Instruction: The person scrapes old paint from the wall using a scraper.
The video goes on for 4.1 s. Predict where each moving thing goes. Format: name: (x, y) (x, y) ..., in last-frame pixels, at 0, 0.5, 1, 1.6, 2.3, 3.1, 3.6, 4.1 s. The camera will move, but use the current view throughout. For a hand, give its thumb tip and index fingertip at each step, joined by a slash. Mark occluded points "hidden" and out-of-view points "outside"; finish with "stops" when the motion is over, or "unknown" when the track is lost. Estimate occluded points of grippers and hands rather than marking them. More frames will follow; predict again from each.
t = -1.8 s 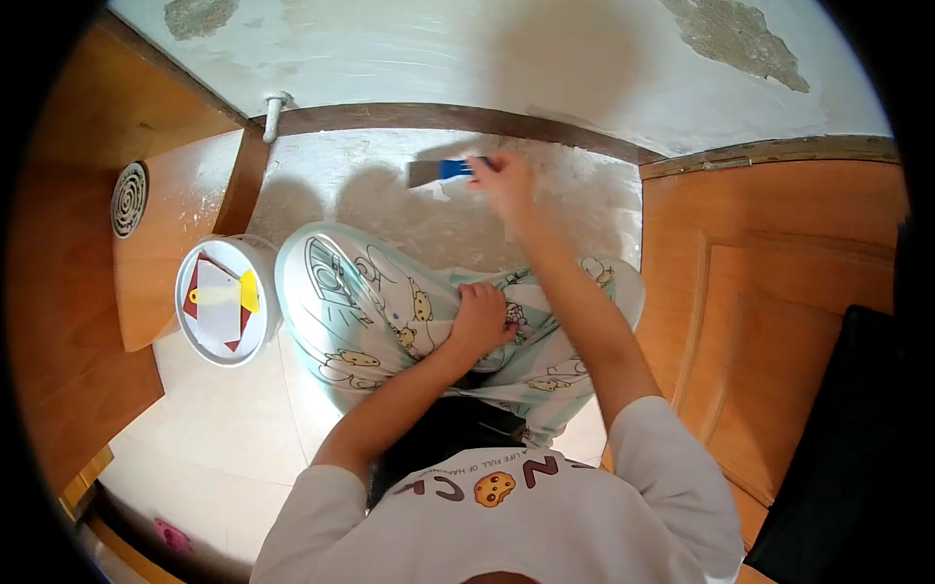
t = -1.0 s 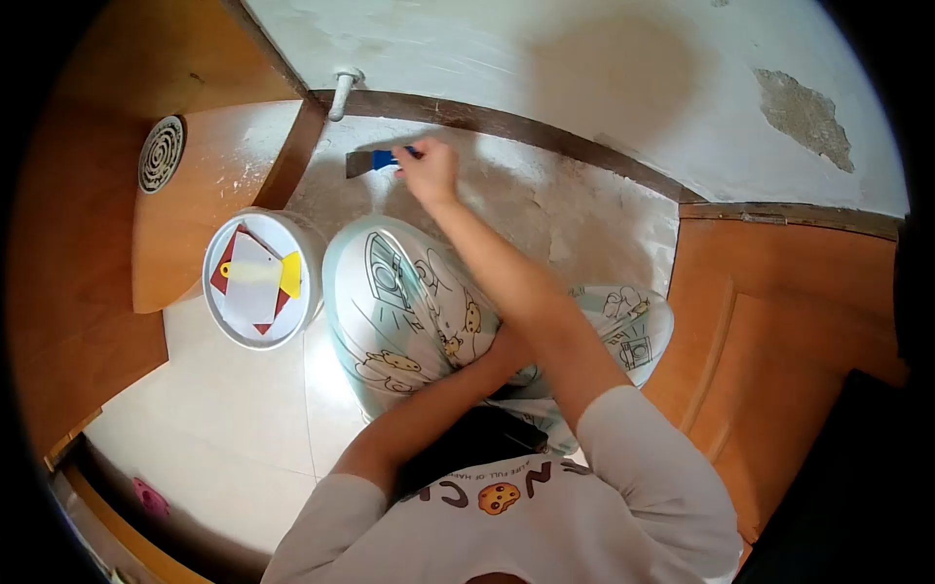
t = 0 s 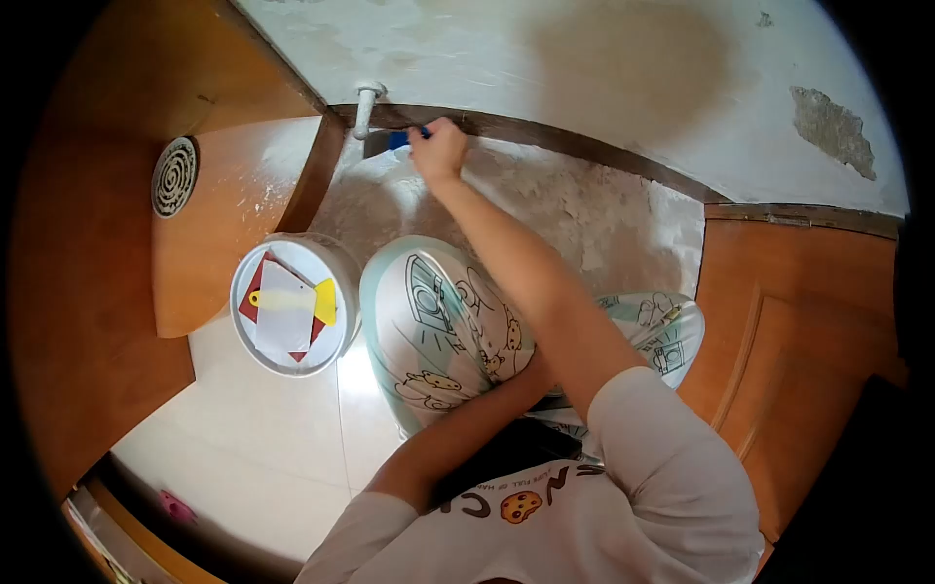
metal scraper with blue handle: (393, 140) (569, 181) (811, 250) (897, 244) hidden hidden hidden (874, 230)
left hand: (588, 349)/(585, 325) (585, 356)/(566, 335) (596, 364)/(595, 311) (598, 361)/(603, 298) stops
right hand: (410, 130)/(425, 132) (597, 183)/(599, 192) (830, 263)/(825, 264) unknown

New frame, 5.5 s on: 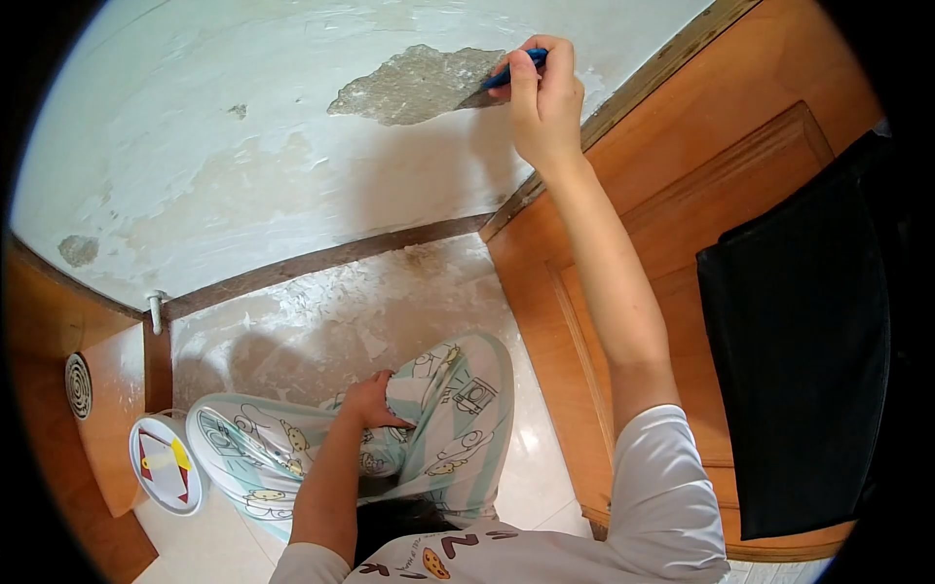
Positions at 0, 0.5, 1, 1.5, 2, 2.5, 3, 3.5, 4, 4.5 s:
metal scraper with blue handle: (492, 83) (481, 88) (465, 98) (468, 125) (471, 105) (462, 114) (448, 113) (452, 122) (449, 139) (522, 163)
right hand: (512, 52)/(522, 50) (488, 60)/(500, 56) (467, 85)/(486, 74) (475, 102)/(488, 98) (540, 82)/(530, 82) (535, 91)/(524, 90) (512, 78)/(503, 80) (515, 96)/(504, 99) (521, 140)/(510, 135) (565, 176)/(561, 173)

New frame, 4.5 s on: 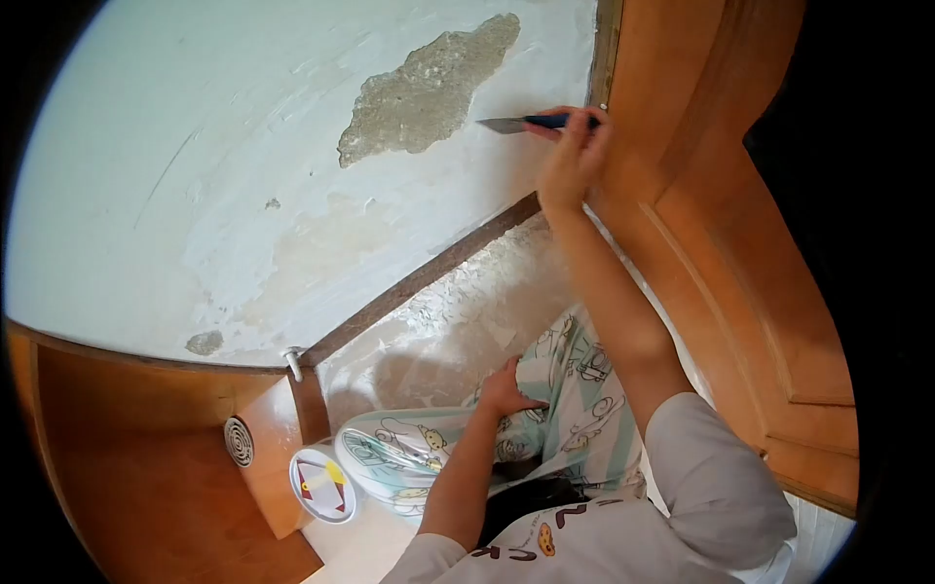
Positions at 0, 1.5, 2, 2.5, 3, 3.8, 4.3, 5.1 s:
metal scraper with blue handle: (529, 121) (566, 287) (526, 197) (363, 184) (375, 245) (388, 182) (391, 180) (397, 201)
left hand: (544, 405)/(520, 354) (521, 412)/(511, 405) stops
right hand: (576, 114)/(574, 112) (570, 275)/(573, 272) (543, 201)/(560, 194) (378, 183)/(388, 166) (397, 235)/(400, 232) (396, 184)/(419, 172) (401, 182)/(424, 169) (429, 198)/(429, 200)

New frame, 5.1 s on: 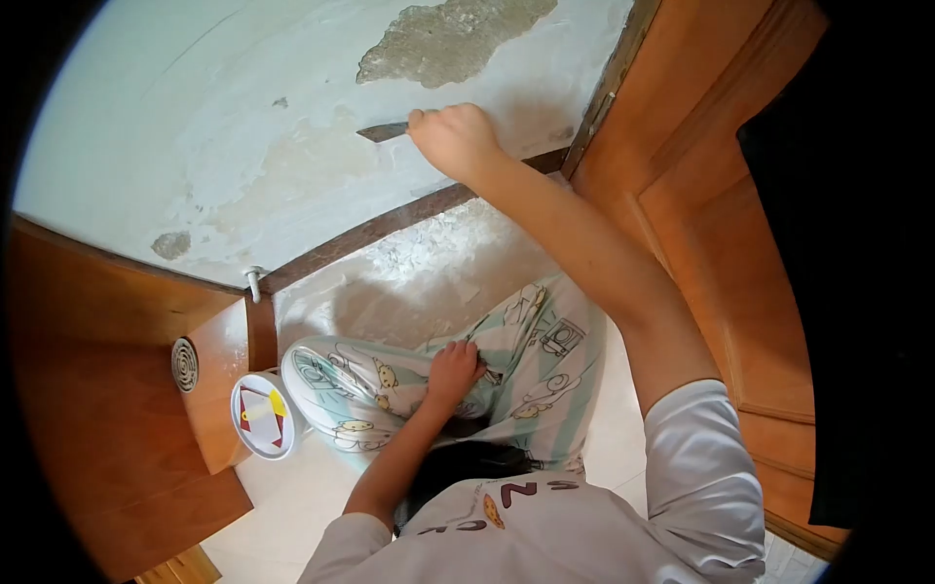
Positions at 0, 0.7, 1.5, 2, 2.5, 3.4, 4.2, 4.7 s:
metal scraper with blue handle: (402, 128) (306, 205) (401, 101) (369, 117) (368, 108) (310, 152) (236, 241) (245, 271)
right hand: (433, 132)/(433, 135) (334, 212)/(337, 210) (405, 108)/(433, 106) (377, 122)/(402, 116) (372, 119)/(402, 111) (313, 160)/(337, 151) (242, 248)/(250, 238) (257, 270)/(261, 267)

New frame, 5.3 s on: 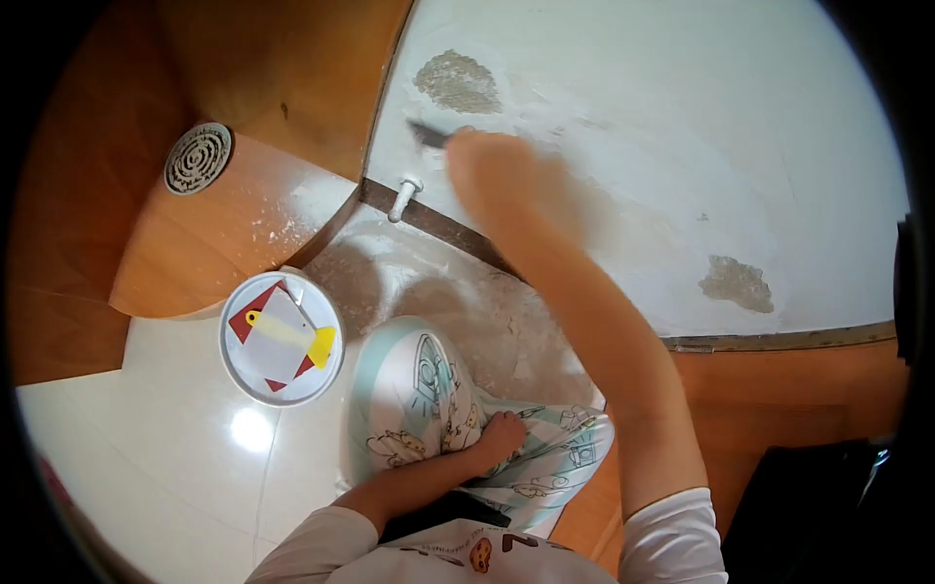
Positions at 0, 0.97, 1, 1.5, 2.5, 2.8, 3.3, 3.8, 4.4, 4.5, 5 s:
metal scraper with blue handle: (441, 140) (448, 143) (459, 137) (450, 137) (434, 126) (440, 125) (449, 135) (435, 118) (438, 99) (467, 85) (465, 85)
right hand: (452, 158)/(461, 163) (458, 167)/(465, 167) (463, 161)/(476, 164) (447, 148)/(473, 164) (444, 141)/(469, 159) (441, 142)/(466, 162) (451, 146)/(472, 165) (446, 132)/(465, 154) (449, 109)/(471, 134) (452, 95)/(473, 122) (468, 96)/(488, 122)

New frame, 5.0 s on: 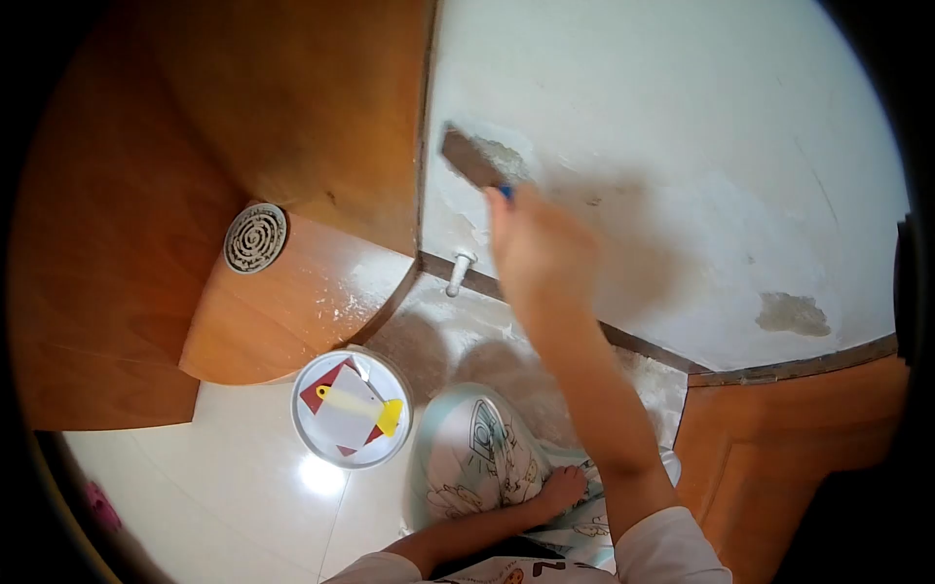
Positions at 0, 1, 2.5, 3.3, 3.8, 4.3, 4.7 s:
metal scraper with blue handle: (489, 177) (479, 139) (501, 257) (499, 248) (510, 257) (509, 258) (502, 254)
right hand: (494, 189)/(518, 211) (492, 167)/(518, 188) (510, 272)/(524, 278) (515, 278)/(519, 277) (505, 273)/(520, 278) (513, 279)/(519, 279) (494, 270)/(506, 274)

